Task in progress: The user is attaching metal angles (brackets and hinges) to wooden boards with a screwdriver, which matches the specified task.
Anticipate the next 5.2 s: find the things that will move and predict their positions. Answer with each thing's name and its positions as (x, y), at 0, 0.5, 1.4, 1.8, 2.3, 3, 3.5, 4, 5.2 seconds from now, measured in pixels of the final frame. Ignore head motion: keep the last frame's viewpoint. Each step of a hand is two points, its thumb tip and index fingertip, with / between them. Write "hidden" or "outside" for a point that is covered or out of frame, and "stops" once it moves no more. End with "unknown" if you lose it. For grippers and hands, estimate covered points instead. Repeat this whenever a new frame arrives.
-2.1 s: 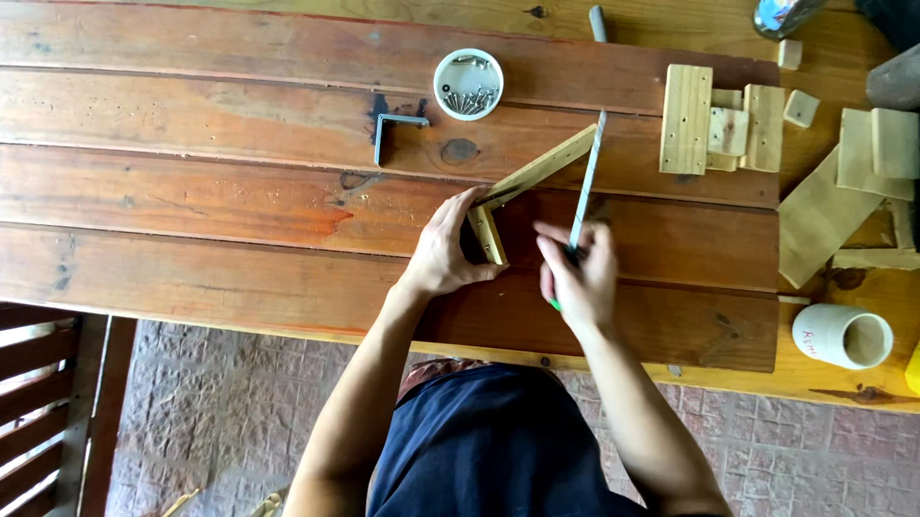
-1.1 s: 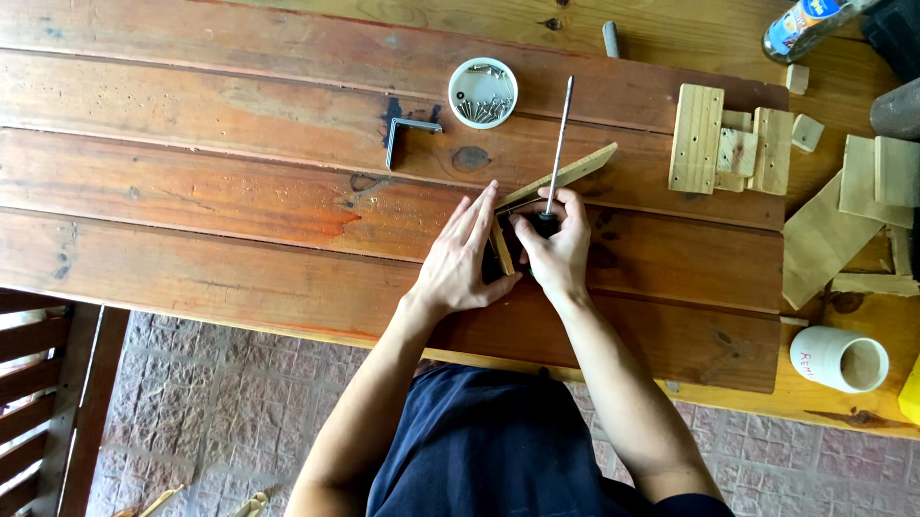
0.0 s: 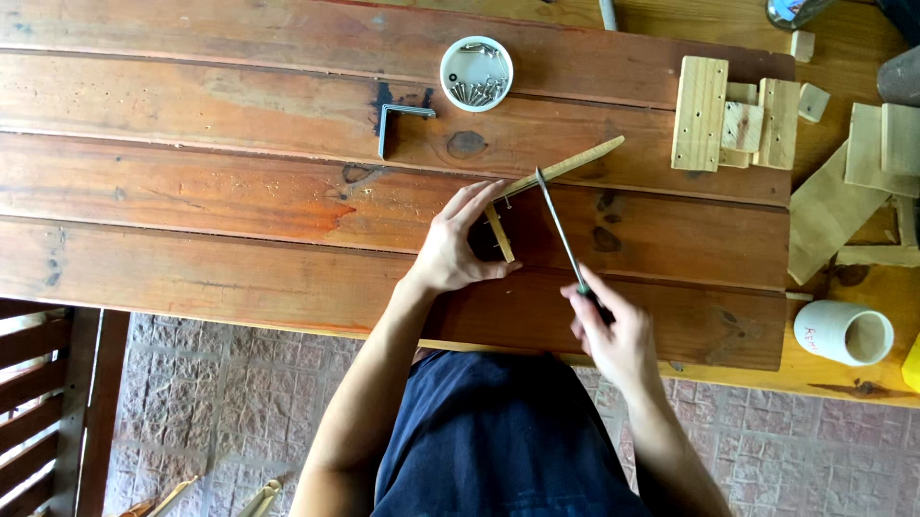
screwdriver with black and green handle: (572, 261) (550, 300) (552, 298) (551, 295) (551, 295) (548, 300) (545, 301) (547, 300) (548, 289)
right hand: (575, 303)/(577, 271) (567, 328)/(557, 312) (565, 331)/(562, 306) (557, 330)/(567, 307) (571, 317)/(561, 308) (553, 330)/(562, 313) (558, 328)/(553, 306) (558, 324)/(555, 302) (565, 315)/(553, 300)

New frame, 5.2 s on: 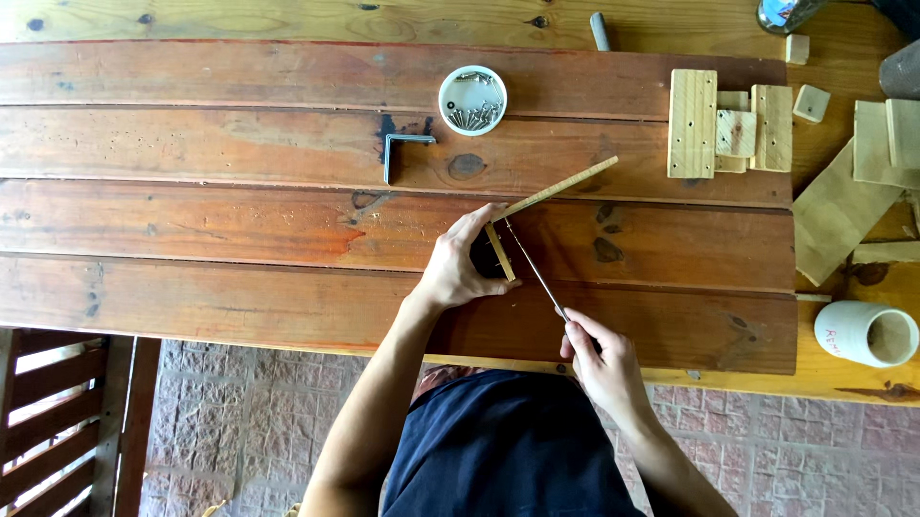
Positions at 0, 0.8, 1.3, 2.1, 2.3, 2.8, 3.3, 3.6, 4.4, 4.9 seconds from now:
screwdriver with black and green handle: (555, 300) (626, 290) (685, 267) stops
L-shaped assembly of two wooden boards with metal bracket: (533, 200) (527, 200) (575, 222) (531, 239) (519, 232) (505, 207) (488, 199) (484, 201) (480, 197) (487, 178)
small metal screw: hidden hidden hidden hidden hidden hidden hidden hidden (475, 137) (470, 182)
left hand: (515, 286)/(499, 205) (517, 282)/(498, 201) (545, 292)/(528, 214) (482, 265)/(500, 225) (492, 243)/(498, 236) (490, 217)/(497, 204) (473, 208)/(477, 201) (473, 204)/(475, 202) (469, 196)/(473, 197) (471, 197)/(474, 187)
right hand: (571, 325)/(559, 311) (626, 314)/(631, 302) (679, 286)/(710, 262) (516, 225)/(604, 161) (499, 224)/(590, 160) (487, 201)/(588, 148) (528, 185)/(573, 145) (503, 144)/(500, 139) (476, 135)/(472, 130) (481, 191)/(471, 186)

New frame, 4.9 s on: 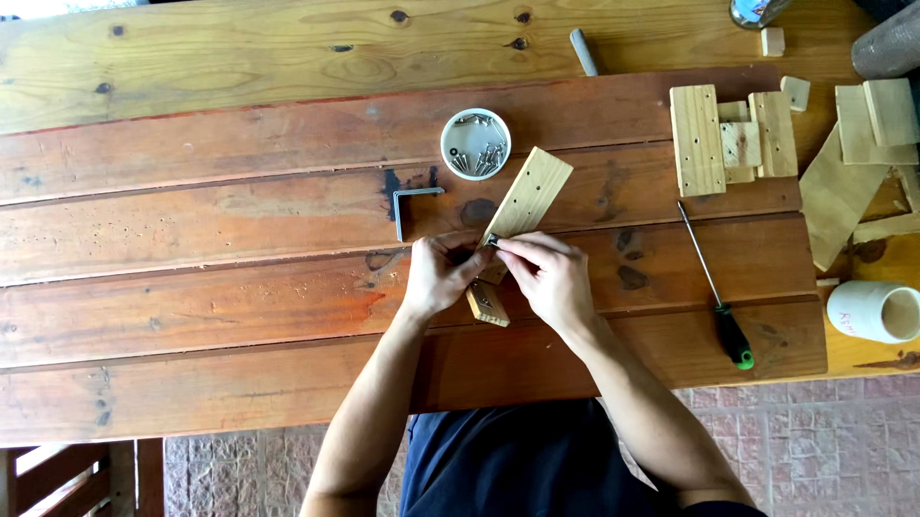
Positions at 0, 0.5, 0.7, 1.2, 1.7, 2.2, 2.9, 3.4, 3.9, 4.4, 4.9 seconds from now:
screwdriver with black and green handle: (713, 287) (713, 287) (713, 287) (713, 287) (713, 287) (713, 287) (713, 287) (713, 290) (644, 338) (625, 331) (627, 338)
L-shaped assembly of two wooden boards with metal bracket: (506, 230) (505, 231) (507, 230) (513, 232) (519, 236) (520, 233) (565, 260) (597, 245) (555, 252) stops
small metal screw: (493, 241) (490, 244) (492, 242) hidden hidden hidden (559, 258) (592, 253) (571, 259) (550, 265) (552, 267)
left hand: (492, 252)/(493, 240) (491, 252)/(488, 236) (490, 255)/(487, 239) (491, 253)/(493, 242) (494, 254)/(497, 253) (491, 260)/(494, 259) (545, 263)/(550, 254) (576, 254)/(584, 244) (539, 262)/(541, 254) (533, 269)/(539, 266) (532, 269)/(529, 283)
right hand: (505, 248)/(495, 245) (495, 251)/(495, 250) (491, 253)/(497, 252) (507, 259)/(497, 253) (508, 252)/(511, 248) (513, 260)/(504, 259) (633, 300)/(641, 266) (726, 323)/(746, 308) (669, 360)/(669, 345) (651, 353)/(651, 337) (654, 363)/(654, 345)

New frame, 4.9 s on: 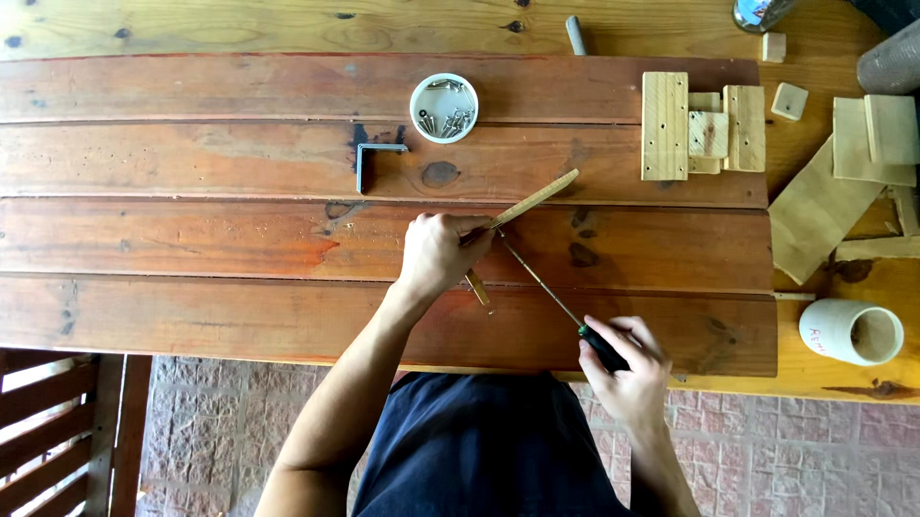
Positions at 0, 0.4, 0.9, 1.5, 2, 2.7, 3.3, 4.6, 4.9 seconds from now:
left hand: (481, 233)/(476, 246) (482, 234)/(467, 249) (479, 230)/(485, 241) (484, 234)/(488, 237) (485, 229)/(489, 232) (484, 230)/(493, 229) (485, 227)/(491, 217) stops
right hand: (588, 338)/(589, 320) (592, 341)/(592, 322) (590, 342)/(591, 322) (580, 346)/(590, 328) (568, 344)/(573, 323) (552, 346)/(583, 305) (550, 344)/(594, 296) (569, 330)/(569, 316) (574, 325)/(572, 314)

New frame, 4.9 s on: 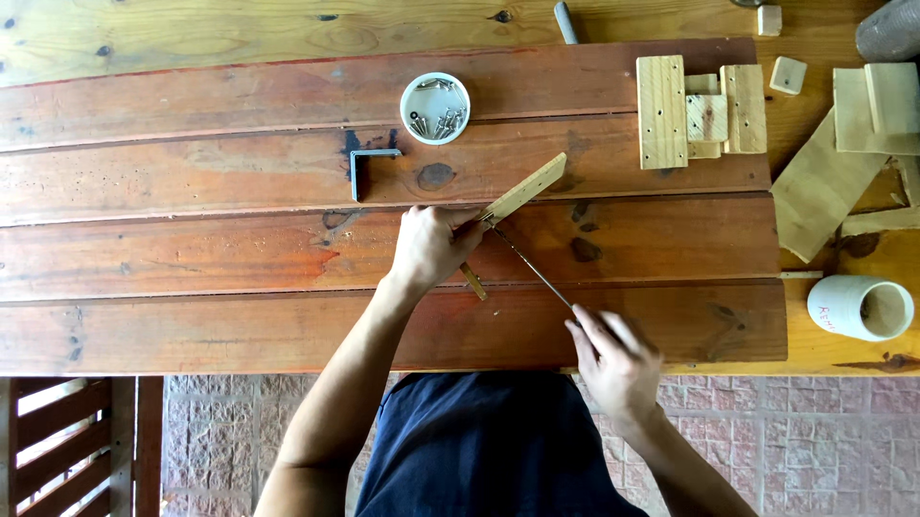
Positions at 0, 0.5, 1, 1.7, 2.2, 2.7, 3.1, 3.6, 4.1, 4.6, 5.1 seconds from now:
screwdriver with black and green handle: (562, 299) (565, 301) (556, 306) (654, 267) (657, 246) (667, 253) stops
L-shaped assembly of two wooden boards with metal bracket: (493, 214) (496, 211) (492, 213) (501, 194) (475, 213) (455, 227) (445, 228) (425, 229) (425, 229) (416, 233) (329, 299)
small metal screw: (492, 224) (492, 224) (492, 223) (499, 204) (476, 217) (456, 228) (439, 238) (431, 238) (425, 240) (419, 242) hidden
left hand: (477, 226)/(484, 210) (478, 228)/(489, 215) (481, 220)/(472, 234) (485, 205)/(492, 193) (463, 226)/(467, 213) (433, 239)/(438, 229) (428, 236)/(429, 210) (342, 199)/(326, 182) (400, 254)/(377, 204) (396, 258)/(371, 217) (314, 317)/(255, 299)
right hand: (576, 320)/(574, 310) (575, 325)/(572, 310) (572, 323)/(564, 303) (661, 282)/(668, 269) (627, 273)/(646, 247) (507, 240)/(509, 207) (490, 239)/(488, 215) (413, 202)/(408, 191) (427, 291)/(417, 212) (451, 230)/(434, 222) (344, 283)/(334, 272)

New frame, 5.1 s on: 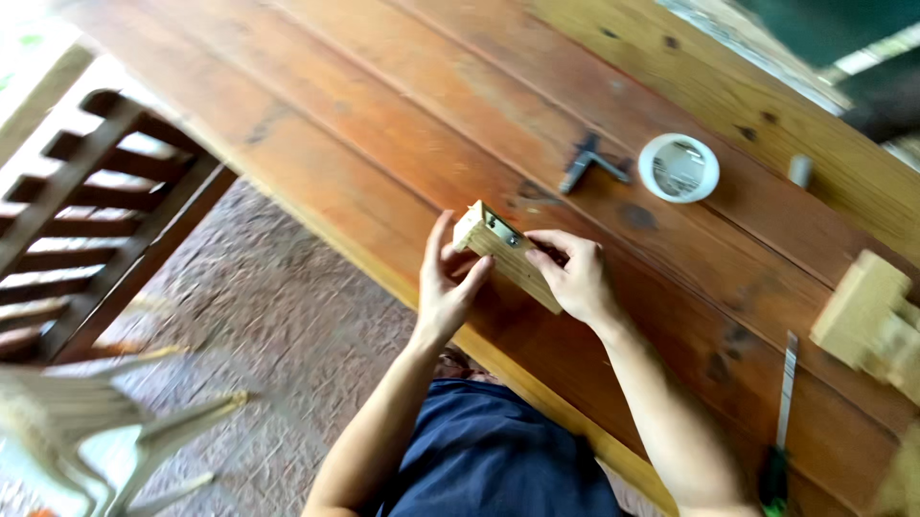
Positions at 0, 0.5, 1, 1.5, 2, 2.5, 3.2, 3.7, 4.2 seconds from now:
L-shaped assembly of two wooden boards with metal bracket: (506, 254) (372, 194) (348, 75) (379, 19) stops
left hand: (489, 260)/(451, 210) (374, 164)/(369, 162) (358, 68)/(364, 63) outside outside (323, 41)/outside (361, 124)/(355, 56) (481, 229)/(497, 191) (562, 214)/(557, 200)
right hand: (528, 251)/(525, 237) (380, 170)/(398, 132) (405, 57)/(401, 33) (434, 10)/outside (443, 40)/(469, 30) (464, 156)/(497, 139) (510, 225)/(565, 200) (581, 277)/(617, 257) (623, 231)/(632, 224)

